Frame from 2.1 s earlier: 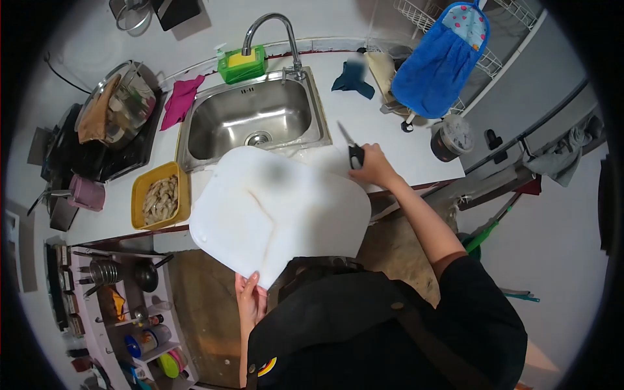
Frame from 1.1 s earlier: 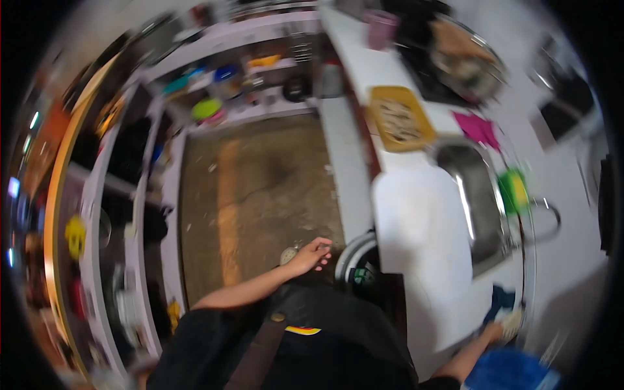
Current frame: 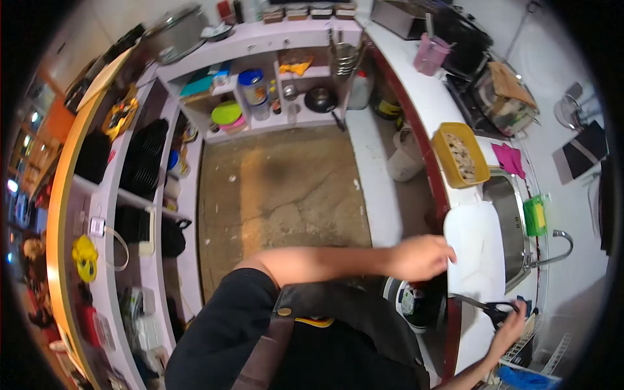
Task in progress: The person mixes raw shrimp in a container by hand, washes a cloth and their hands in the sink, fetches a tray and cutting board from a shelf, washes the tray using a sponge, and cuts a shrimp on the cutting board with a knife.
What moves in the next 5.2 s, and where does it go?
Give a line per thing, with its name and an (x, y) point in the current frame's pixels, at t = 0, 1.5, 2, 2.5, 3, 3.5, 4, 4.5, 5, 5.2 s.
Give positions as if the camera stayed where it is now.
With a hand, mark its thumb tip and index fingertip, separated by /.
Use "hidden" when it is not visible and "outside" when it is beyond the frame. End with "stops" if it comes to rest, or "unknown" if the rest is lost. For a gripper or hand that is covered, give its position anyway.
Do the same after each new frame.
right hand: (516, 313)/(518, 305) (489, 347)/(486, 347) (481, 206)/(476, 201) (267, 91)/(263, 95) (215, 93)/(215, 97) (201, 108)/(202, 110) (213, 125)/(211, 125) (209, 130)/(208, 130) (204, 132)/(204, 133) (201, 131)/(201, 135)

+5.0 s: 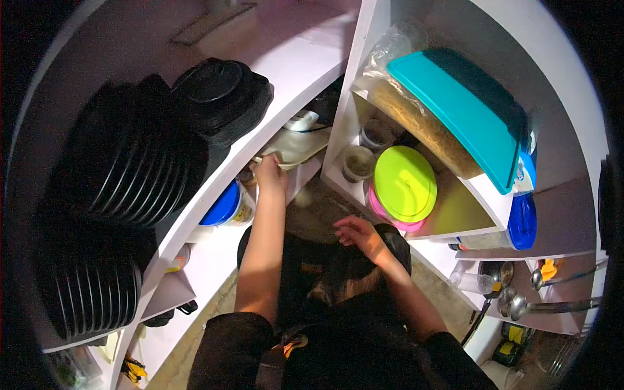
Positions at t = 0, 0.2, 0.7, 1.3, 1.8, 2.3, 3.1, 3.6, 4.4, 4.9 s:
cream plastic tray: (295, 146) (290, 150) (289, 149) (306, 114) (315, 141) (333, 197) outside hidden hidden hidden
left hand: (273, 156)/(267, 149) (270, 163)/(258, 154) (268, 170)/(257, 161) (293, 143)/(283, 136) (297, 180)/(300, 168) (292, 173)/(302, 175) (527, 132)/(479, 157) outside unknown
right hand: (342, 229)/(337, 226) (335, 219)/(328, 217) (292, 152)/(285, 148) (294, 110)/(325, 105) (318, 148)/(351, 128) (363, 203)/(388, 169) unknown

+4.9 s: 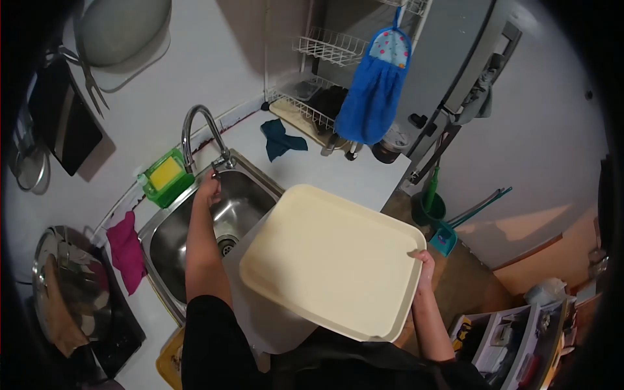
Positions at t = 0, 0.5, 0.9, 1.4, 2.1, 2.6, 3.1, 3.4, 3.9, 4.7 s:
white cutting board: (261, 312) (261, 312) (261, 312) (261, 312) (261, 312) (284, 297) (292, 293) stops
cream plastic tray: (333, 263) (246, 234) (248, 248) (252, 240) (253, 216) (245, 230) (241, 245) (243, 242) (243, 237) (249, 241)
yellow and green sponge: (165, 174) (165, 174) (165, 174) (165, 174) (165, 174) (165, 174) (165, 174) (169, 168) (165, 162) (229, 217)
left hand: (217, 181)/(217, 173) (246, 199)/(249, 191) (231, 194)/(218, 192) (178, 183)/(177, 180) (232, 335)/(226, 343) (292, 348)/(289, 346) (220, 306)/(221, 314) (164, 178)/(166, 175) (167, 162)/(161, 161) (233, 220)/(233, 213)
right hand: (415, 254)/(404, 246) (295, 194)/(282, 193) (293, 210)/(283, 204) (299, 212)/(284, 199) (301, 187)/(294, 183) (290, 198)/(279, 194) (273, 223)/(267, 218) (268, 223)/(262, 221) (268, 222)/(269, 213) (271, 223)/(271, 213)

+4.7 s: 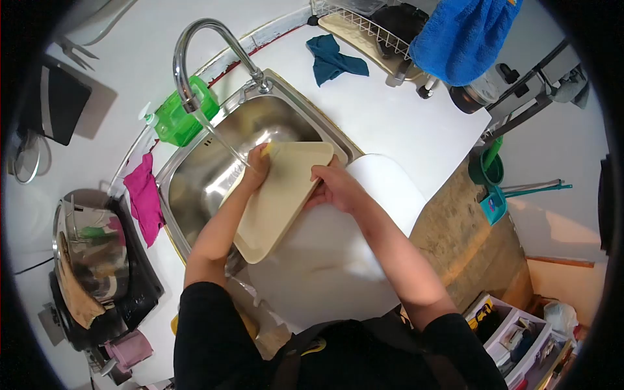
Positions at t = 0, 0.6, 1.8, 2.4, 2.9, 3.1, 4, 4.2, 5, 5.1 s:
cream plastic tray: (281, 195) (275, 200) (268, 197) (275, 196) (267, 210) (268, 210) (266, 205) (267, 207) (270, 204) (272, 203)
yellow and green sponge: (264, 150) (276, 156) (235, 211) (278, 154) (246, 178) (226, 212) (290, 200) (267, 228) (290, 159) (272, 154)
left hand: (269, 155)/(268, 146) (283, 152)/(282, 151) (233, 214)/(234, 213) (276, 164)/(276, 157) (244, 184)/(245, 181) (228, 213)/(227, 215) (273, 226)/(274, 216) (253, 249)/(255, 236) (281, 171)/(284, 160) (270, 165)/(274, 159)
right hand: (312, 174)/(314, 157) (308, 174)/(312, 158) (309, 170)/(305, 165) (309, 176)/(301, 162) (315, 177)/(305, 168) (314, 177)/(307, 169) (314, 177)/(307, 172) (313, 179)/(304, 173) (310, 176)/(305, 165) (310, 176)/(304, 165)

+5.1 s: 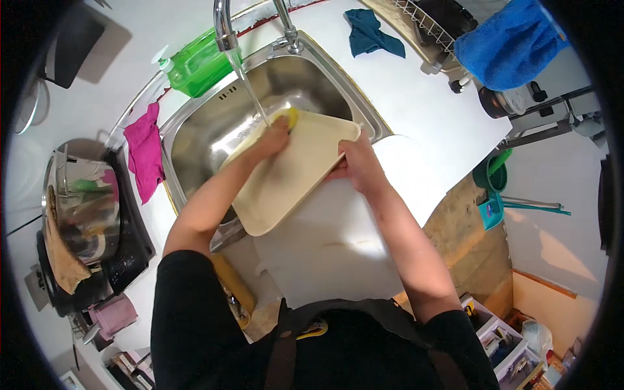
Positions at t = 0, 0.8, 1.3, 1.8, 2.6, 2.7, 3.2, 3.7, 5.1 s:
white cutting board: (338, 229) (338, 229) (338, 229) (338, 229) (338, 229) (338, 229) (338, 229) (338, 229) (320, 246)
cream plastic tray: (291, 168) (291, 156) (323, 163) (235, 131) (129, 160) (125, 163) (118, 231) (334, 206) (408, 119)
yellow and green sponge: (288, 119) (205, 76) hidden hidden (235, 162) stops
left hand: (288, 129)/(291, 123) (202, 99)/(202, 83) (254, 91)/(246, 90) (145, 165)/(151, 170) (70, 230)/(58, 214) (73, 240)/(62, 224) (99, 309)/(88, 298) (222, 252)/(233, 232) (350, 231)/(332, 203)
right hand: (338, 145)/(331, 133) (346, 117)/(352, 107) (434, 115)/(411, 112) (330, 45)/(308, 64) (238, 102)/(243, 110) (254, 86)/(259, 78) (270, 91)/(274, 63) (428, 128)/(410, 141) (434, 180)/(468, 175)

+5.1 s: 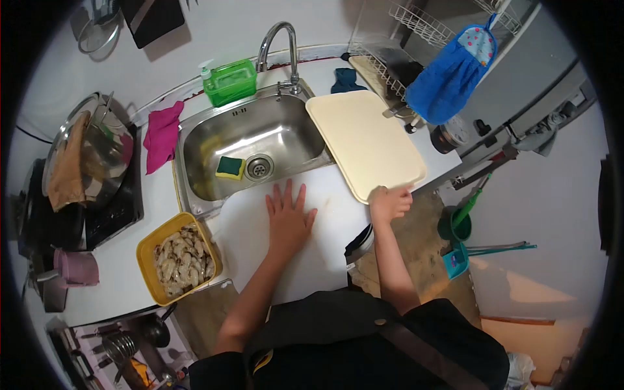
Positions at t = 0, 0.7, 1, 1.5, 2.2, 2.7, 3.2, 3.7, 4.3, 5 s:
cream plastic tray: (366, 144) (350, 122) stops
steel kitchen knife: (395, 112) (395, 112) hidden hidden hidden (295, 121) (138, 260) (153, 319) (265, 246) (274, 243)
left hand: (313, 211)/(302, 186) (314, 210)/(302, 185) (314, 210)/(304, 183) (313, 210)/(301, 185) (313, 210)/(301, 185) (292, 202)/(288, 180) (175, 291)/(165, 268) (183, 348)/(167, 327) (260, 289)/(254, 261) (261, 326)/(253, 313)
right hand: (383, 189)/(412, 186) (352, 124)/(369, 112) (367, 91)/(372, 93) (366, 86)/(372, 86) (371, 95)/(372, 91) (340, 171)/(319, 152) (208, 289)/(198, 283) (200, 248)/(196, 242) (323, 230)/(321, 211) (295, 121)/(294, 116)

